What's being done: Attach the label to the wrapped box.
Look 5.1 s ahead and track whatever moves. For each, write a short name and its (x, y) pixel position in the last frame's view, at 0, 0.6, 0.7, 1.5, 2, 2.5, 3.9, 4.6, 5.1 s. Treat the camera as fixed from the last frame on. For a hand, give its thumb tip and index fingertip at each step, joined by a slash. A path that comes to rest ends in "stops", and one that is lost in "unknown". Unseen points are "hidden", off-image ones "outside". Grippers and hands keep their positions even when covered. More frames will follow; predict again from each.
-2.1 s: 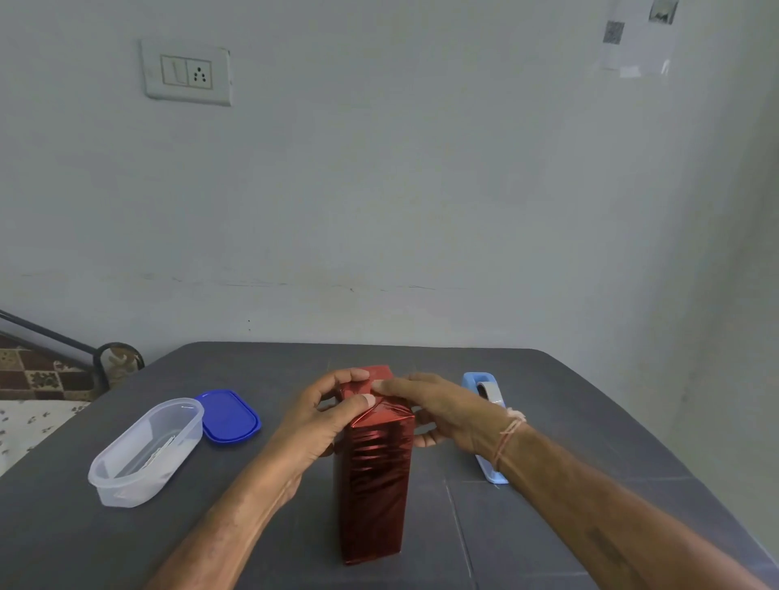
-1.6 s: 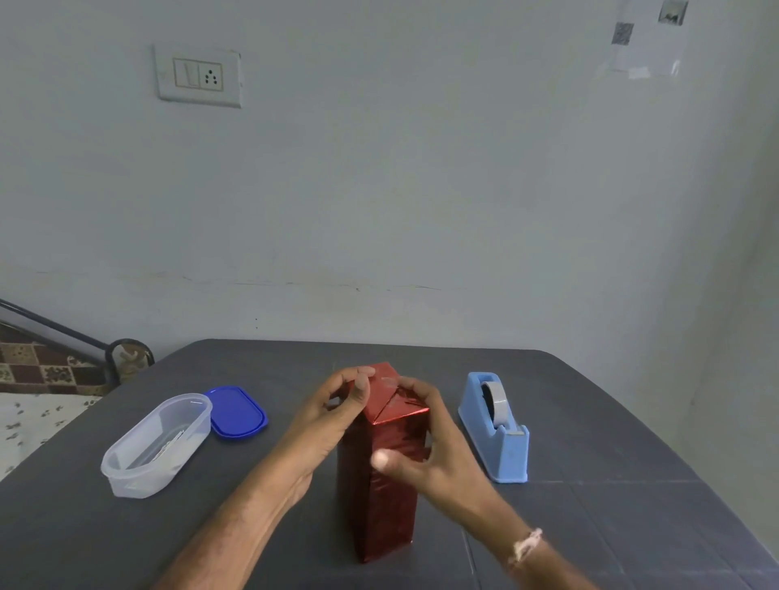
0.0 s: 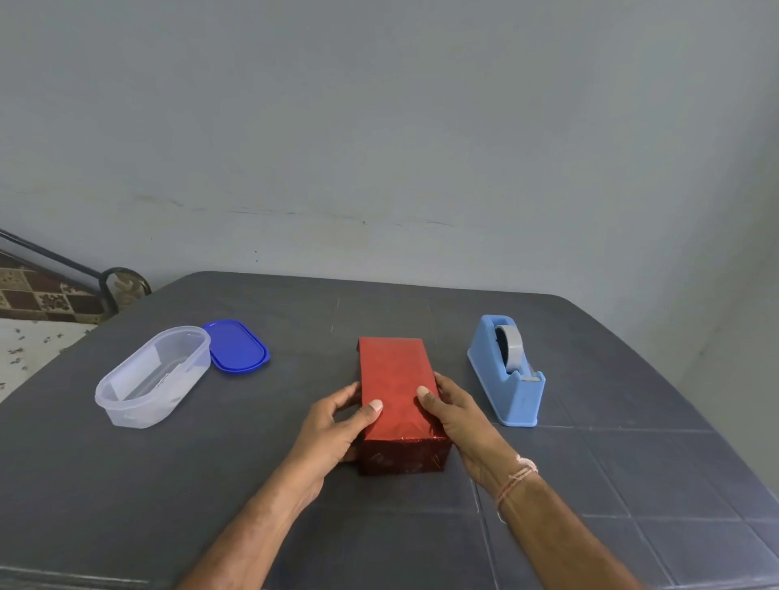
clear plastic container: (153, 377) (153, 377) (153, 377) (160, 402) (166, 402) (174, 395) stops
white gift label: hidden hidden hidden hidden (177, 391) (181, 359) (314, 407) (305, 427) (304, 429)
left hand: (383, 400)/(372, 378) (238, 347)/(223, 333) (165, 344)/(127, 330) (132, 404)/(121, 428) (133, 402)/(121, 433) (122, 378)/(110, 378) (279, 399)/(289, 398) (272, 418)/(274, 432) (263, 418)/(282, 426)
right hand: (416, 389)/(415, 377) (294, 350)/(310, 325) (239, 360)/(253, 339) (175, 397)/(182, 374) (183, 358)/(177, 362) (201, 346)/(196, 349) (294, 393)/(296, 397) (282, 405)/(284, 413) (283, 406)/(285, 416)

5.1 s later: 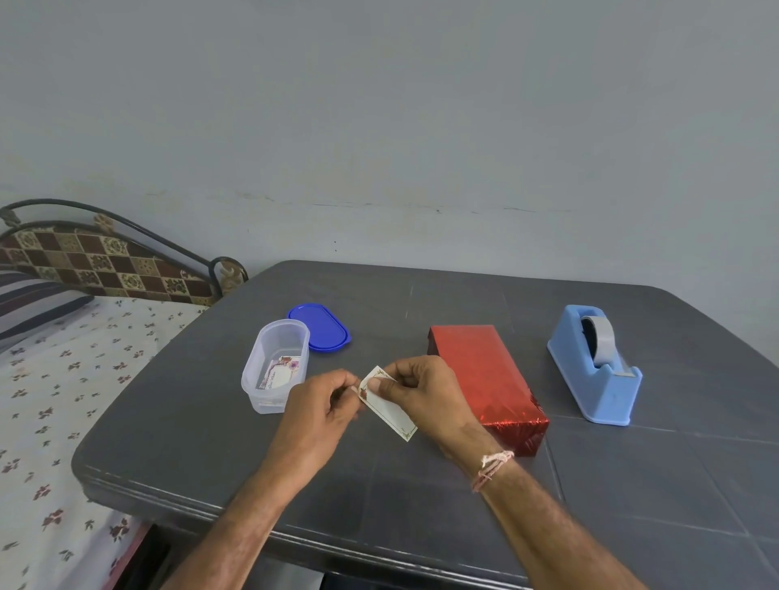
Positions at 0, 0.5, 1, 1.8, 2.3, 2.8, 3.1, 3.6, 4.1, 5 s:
white gift label: (388, 404) (393, 405) (392, 405) (381, 408) (438, 362) (434, 386) (440, 351) (470, 329) (477, 330) (470, 344)
yellow label backing paper: hidden hidden hidden (372, 391) (379, 416) stops
left hand: (352, 390)/(369, 399) (360, 394)/(367, 396) (354, 394)/(365, 402) (358, 400)/(369, 407) (343, 396)/(352, 401) (438, 360)/(430, 329) (429, 330)/(436, 321) (444, 322)/(443, 317) (449, 329)/(446, 342) (449, 343)/(438, 349)
right hand: (370, 381)/(371, 390) (374, 384)/(375, 392) (374, 391)/(367, 364) (398, 368)/(399, 370) (457, 338)/(453, 346) (433, 342)/(430, 347) (455, 327)/(461, 307) (489, 334)/(488, 340) (495, 318)/(519, 301) (489, 337)/(505, 316)

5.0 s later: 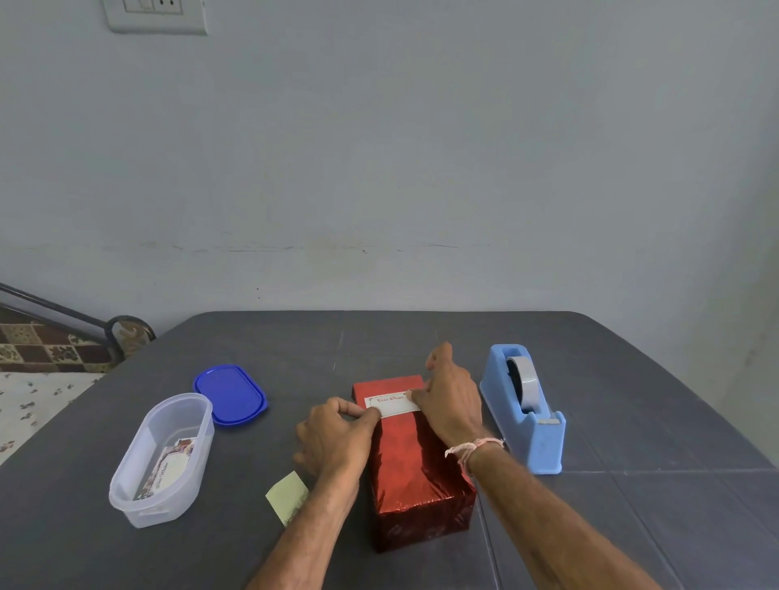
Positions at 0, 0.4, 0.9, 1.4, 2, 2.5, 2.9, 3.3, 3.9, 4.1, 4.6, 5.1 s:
red foil-wrapped box: (411, 462) (411, 462) (411, 462) (411, 462) (411, 462) (411, 462) (411, 462) (411, 462) (411, 462) (411, 462) (411, 462) (391, 430)
clear plastic container: (162, 459) (162, 459) (162, 459) (167, 459) (170, 439) (187, 435) (165, 441) (197, 450) (193, 510) (175, 513) (181, 494) (186, 477)
blue oval lid: (231, 394) (231, 394) (231, 394) (227, 394) (218, 395) (215, 385) (190, 407) (239, 434) (197, 433) (199, 443) (163, 449) (163, 449)
white gift label: (393, 404) (396, 405) (391, 405) (391, 405) (391, 405) (391, 405) (391, 405) (391, 405) (391, 405) (391, 405) (391, 405) (385, 379)
left hand: (371, 404)/(360, 413) (367, 407)/(370, 402) (356, 425)/(343, 403) (146, 428)/(135, 448) (149, 416)/(147, 437) (159, 414)/(194, 409) (169, 413)/(187, 403) (183, 413)/(224, 421) (157, 401)/(171, 453) (176, 411)/(167, 461) (217, 395)/(199, 378) (376, 426)/(375, 413)
right hand: (416, 391)/(429, 368) (424, 397)/(421, 388) (410, 395)/(420, 374) (231, 387)/(269, 374) (222, 392)/(230, 396) (212, 408)/(215, 390) (181, 427)/(183, 396) (207, 395)/(235, 386) (208, 393)/(217, 409) (200, 441)/(222, 424) (231, 430)/(272, 381) (394, 433)/(401, 418)

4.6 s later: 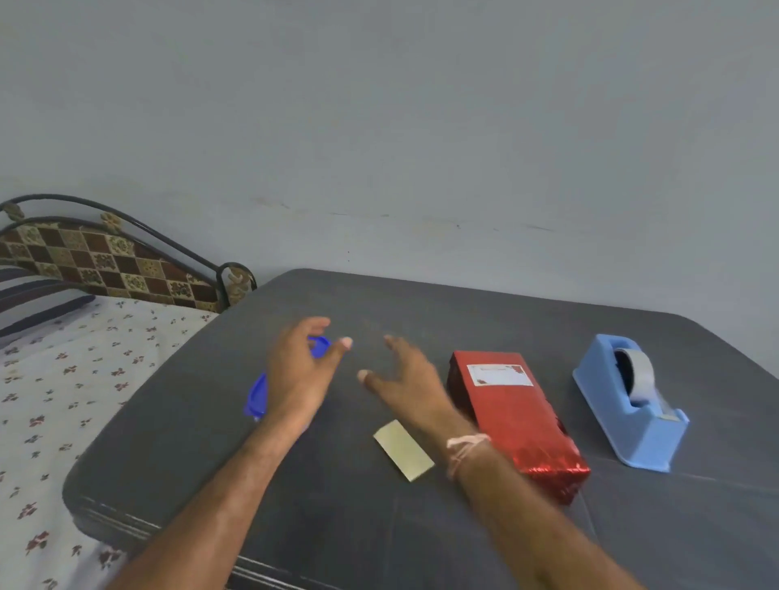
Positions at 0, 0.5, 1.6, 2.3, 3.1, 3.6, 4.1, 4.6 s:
red foil-wrapped box: (516, 421) (501, 399) (383, 332) stops
white gift label: (500, 375) (496, 351) (395, 301) stops
yellow label backing paper: (403, 450) (403, 450) (403, 450) (403, 450) (403, 450) (406, 451) (464, 402) (748, 311)
light blue tape dispenser: (631, 401) (631, 401) (631, 401) (734, 446) (767, 448) stops
left hand: (347, 340)/(329, 324) (492, 393)/(487, 382) (591, 380)/(551, 364) outside/(769, 457) (451, 363)/(443, 338) (403, 465)/(382, 420) (456, 395)/(457, 396) (758, 308)/(748, 314)
right hand: (361, 373)/(391, 337) (507, 402)/(511, 390) (643, 371)/(673, 339) outside/(767, 465) (481, 413)/(478, 383) (414, 445)/(392, 417) (465, 399)/(470, 393) (747, 305)/(727, 299)

